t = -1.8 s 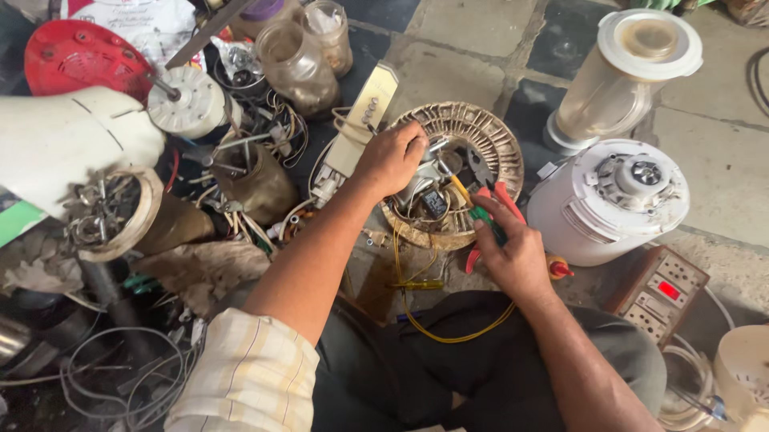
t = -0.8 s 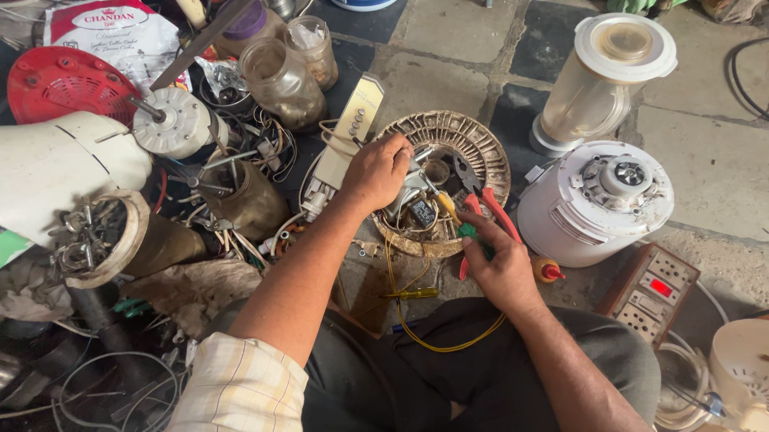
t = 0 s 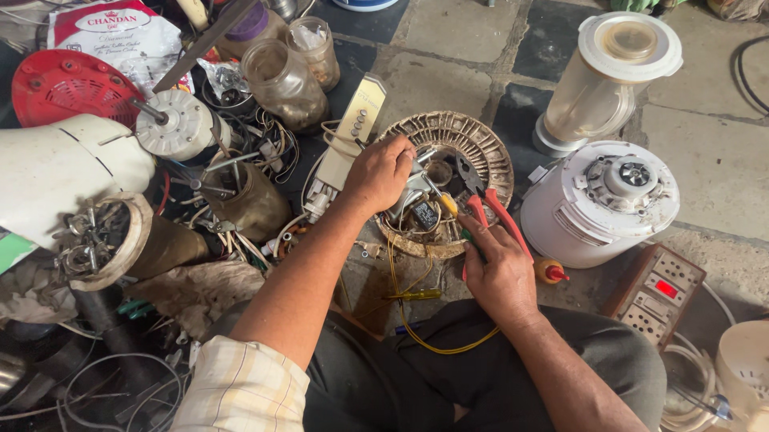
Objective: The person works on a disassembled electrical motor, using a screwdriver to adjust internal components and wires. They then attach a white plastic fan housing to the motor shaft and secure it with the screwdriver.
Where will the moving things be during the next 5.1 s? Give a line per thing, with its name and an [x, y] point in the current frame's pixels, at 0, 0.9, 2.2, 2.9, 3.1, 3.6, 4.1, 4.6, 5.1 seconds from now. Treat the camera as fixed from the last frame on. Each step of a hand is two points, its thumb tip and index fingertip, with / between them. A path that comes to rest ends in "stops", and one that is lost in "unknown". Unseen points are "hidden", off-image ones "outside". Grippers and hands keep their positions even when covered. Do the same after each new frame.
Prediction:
grey metal fan motor: [412, 191] [413, 193] [403, 187] [396, 181] [395, 181] [396, 180] [396, 180] [406, 185] [407, 179]
green and yellow screwdriver: [460, 222] [457, 212] [463, 250] [418, 242] [419, 233] [414, 234] [430, 255] [486, 229] [461, 227]
left hand: [408, 151]/[408, 153] [409, 156]/[407, 155] [386, 206]/[367, 178] [389, 200]/[372, 167] [389, 201]/[375, 169] [392, 202]/[377, 172] [390, 202]/[376, 176] [373, 173]/[374, 177] [382, 179]/[388, 179]
right hand: [467, 248]/[461, 215] [464, 240]/[458, 211] [471, 270]/[465, 238] [421, 263]/[418, 232] [428, 266]/[419, 236] [412, 257]/[414, 233] [438, 250]/[428, 242] [463, 213]/[471, 215] [445, 204]/[464, 186]

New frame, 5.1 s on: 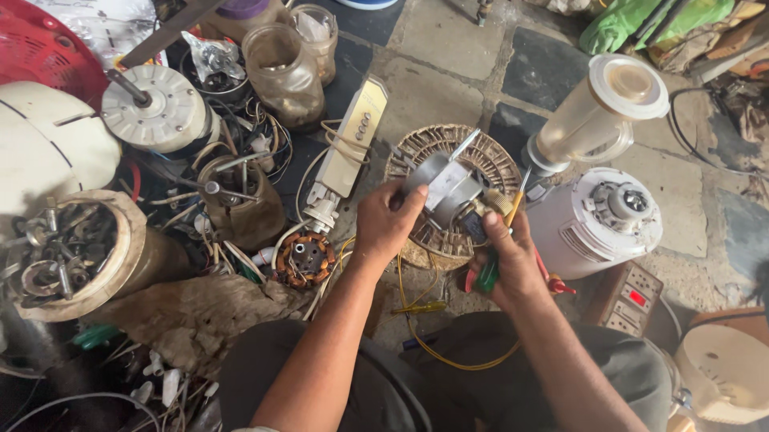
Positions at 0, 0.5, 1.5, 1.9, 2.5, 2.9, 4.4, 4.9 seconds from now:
grey metal fan motor: [445, 191] [440, 199] [458, 208] [457, 207] [454, 207] [450, 205] [437, 202] [441, 202]
green and yellow screwdriver: [500, 240] [494, 235] [522, 266] [496, 260] [490, 247] [492, 256] [496, 248] [491, 252]
left hand: [423, 189]/[418, 189] [386, 178]/[415, 170] [438, 205]/[446, 180] [438, 202]/[444, 182] [437, 202]/[442, 182] [430, 205]/[436, 186] [447, 209]/[417, 170] [437, 205]/[444, 166]
right hand: [493, 218]/[496, 200] [450, 242]/[480, 207] [514, 285]/[525, 255] [496, 279]/[499, 249] [499, 280]/[496, 251] [490, 274]/[494, 251] [473, 245]/[483, 227] [484, 265]/[489, 234]

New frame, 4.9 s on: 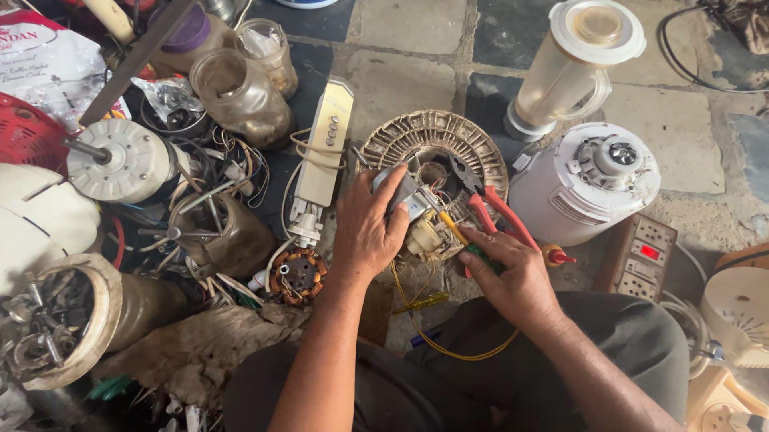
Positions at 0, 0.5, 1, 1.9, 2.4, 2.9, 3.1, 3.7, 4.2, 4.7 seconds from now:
green and yellow screwdriver: [466, 244] [468, 246] [461, 226] [480, 219] stops
left hand: [402, 205]/[402, 163] [404, 205]/[407, 164] [401, 200]/[404, 167] [354, 153]/[357, 164] [350, 156]/[353, 158] [349, 152]/[358, 158] [346, 160]/[354, 151] [346, 148]/[355, 159] [346, 162]/[356, 152] [342, 146]/[346, 166]
right hand: [461, 258]/[462, 225] [463, 260]/[463, 228] [468, 254]/[465, 226] [442, 232]/[472, 207] [445, 233]/[475, 213] [446, 233]/[473, 217] [446, 232]/[474, 208] [446, 232]/[472, 220] [448, 232]/[473, 211] [446, 233]/[473, 220]

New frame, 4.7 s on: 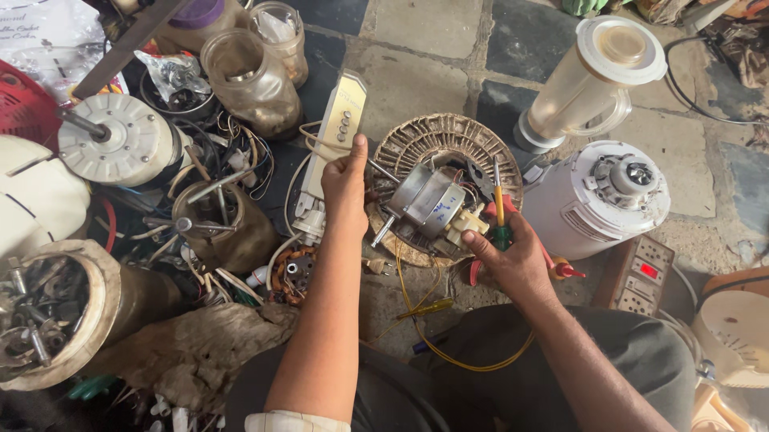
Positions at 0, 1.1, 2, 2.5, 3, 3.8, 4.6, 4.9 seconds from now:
grey metal fan motor: [429, 202] [428, 201] [419, 199] [446, 143] [477, 161] [464, 150] stops
green and yellow screwdriver: [500, 226] [500, 224] [543, 233] [471, 309] [463, 308] [441, 293] [459, 291] [454, 288]
red-handled pliers: [499, 203] [499, 203] [524, 214] [454, 324] [451, 324] [433, 313] [449, 297] [444, 295]
left hand: [360, 139]/[362, 161] [364, 142]/[373, 157] [366, 128]/[384, 148] [441, 78]/[443, 97] [513, 113]/[499, 118] [397, 217]/[397, 192] [371, 288]/[367, 276] [344, 269]/[342, 267]
right hand: [464, 237]/[489, 225] [465, 236]/[488, 221] [512, 248]/[528, 232] [466, 337]/[466, 305] [463, 334]/[462, 303] [452, 322]/[450, 294] [459, 317]/[467, 279] [452, 307]/[457, 270]

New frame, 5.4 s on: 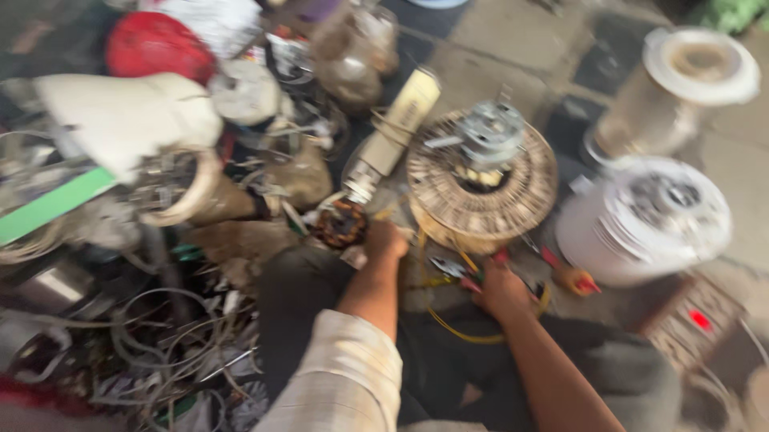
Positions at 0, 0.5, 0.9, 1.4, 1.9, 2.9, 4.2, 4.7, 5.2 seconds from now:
green and yellow screwdriver: [475, 274] [486, 293] stops
red-handled pliers: [464, 276] [474, 291] stops
white slotted plastic motor cover: hidden hidden hidden hidden outside outside [544, 341] [533, 123] [532, 122]
left hand: [398, 238]/[390, 229] [305, 185]/[304, 179] [138, 166]/[135, 160] [324, 191]/[316, 183] [441, 256]/[439, 250] [421, 257]/[416, 250] [516, 384]/[520, 285] [511, 188]/[482, 94] [510, 174]/[490, 95]
right hand: [468, 288]/[488, 266] [481, 294]/[483, 257] [477, 286]/[488, 258] [463, 294]/[465, 273] outside outside [546, 343]/[584, 335] [637, 330]/[655, 322] [601, 366]/[616, 358]

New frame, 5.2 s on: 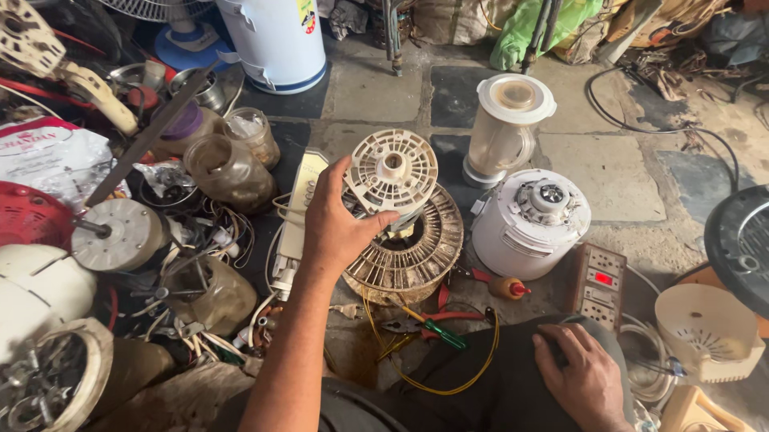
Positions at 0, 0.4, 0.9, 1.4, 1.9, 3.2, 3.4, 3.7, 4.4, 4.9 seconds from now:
green and yellow screwdriver: [430, 325] [430, 325] [430, 325] [430, 325] [430, 325] [439, 314] [494, 261] [459, 156] [423, 159] [402, 153]
white slotted plastic motor cover: [392, 172] [386, 176] [376, 178] [382, 187] [382, 189] [370, 192] [372, 190] [369, 190] [366, 192] [361, 192]
left hand: [395, 215]/[349, 157] [396, 221]/[348, 164] [392, 222]/[346, 161] [394, 227]/[350, 171] [391, 229]/[349, 174] [387, 229]/[335, 174] [387, 227]/[338, 174] stops
right hand: [536, 341]/[543, 327] [537, 341]/[542, 327] [538, 346]/[541, 330] [538, 345]/[540, 331] [539, 346]/[540, 331] [449, 323]/[450, 300] [509, 248]/[524, 232] [484, 137]/[518, 87] [434, 145]/[454, 101] [403, 137]/[403, 80]

